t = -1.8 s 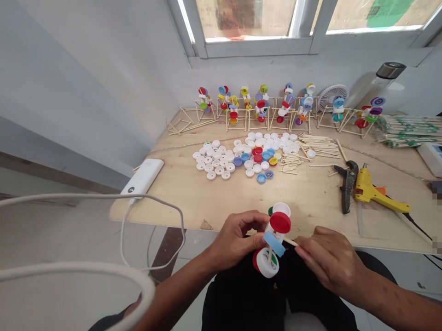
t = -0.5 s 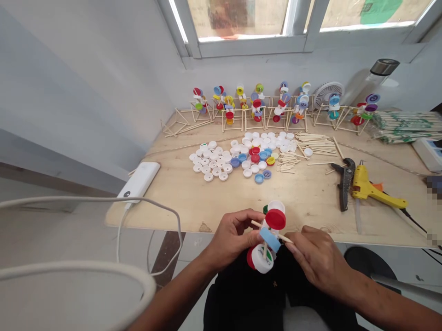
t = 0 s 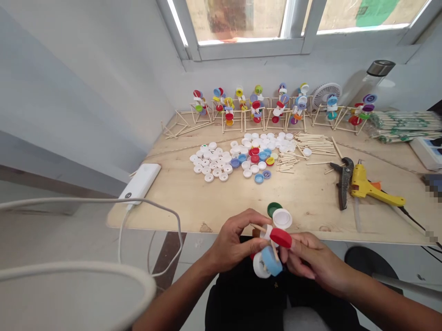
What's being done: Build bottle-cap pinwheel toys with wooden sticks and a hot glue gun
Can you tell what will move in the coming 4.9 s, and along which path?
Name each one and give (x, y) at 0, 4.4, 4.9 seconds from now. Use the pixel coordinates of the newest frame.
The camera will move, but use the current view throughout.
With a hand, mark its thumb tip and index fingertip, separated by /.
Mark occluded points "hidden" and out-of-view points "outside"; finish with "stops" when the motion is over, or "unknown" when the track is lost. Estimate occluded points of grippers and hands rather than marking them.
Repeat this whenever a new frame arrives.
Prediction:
left hand: (268, 245)/(272, 225) (170, 113)/(165, 114) (165, 109)/(160, 110)

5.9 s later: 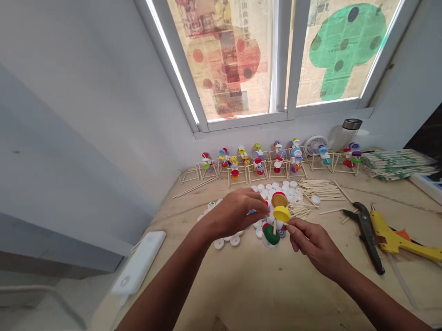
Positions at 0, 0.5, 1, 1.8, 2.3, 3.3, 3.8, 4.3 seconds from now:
bottle-cap pinwheel with wooden axle: (272, 219) (281, 235) (292, 258) (290, 253) (292, 254) (284, 243) (279, 242) (258, 230)
left hand: (267, 216)/(270, 218) (275, 245)/(281, 229) (293, 265)/(288, 257) (288, 259)/(287, 256) (288, 259)/(285, 260) (276, 241)/(274, 248) (272, 240)/(270, 248) (255, 230)/(255, 233)
right hand: (288, 226)/(294, 247) (303, 246)/(296, 247) (311, 262)/(308, 279) (311, 261)/(304, 261) (307, 263)/(305, 276) (294, 255)/(296, 261) (284, 259)/(288, 261) (268, 244)/(268, 249)

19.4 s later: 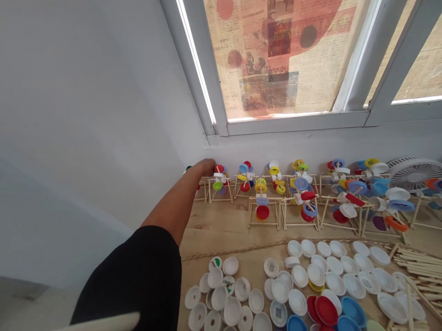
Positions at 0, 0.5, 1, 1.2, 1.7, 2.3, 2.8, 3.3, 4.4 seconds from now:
left hand: (218, 174)/(216, 171) (191, 154)/(197, 149) (196, 200)/(197, 184) (228, 262)/(226, 237) unknown

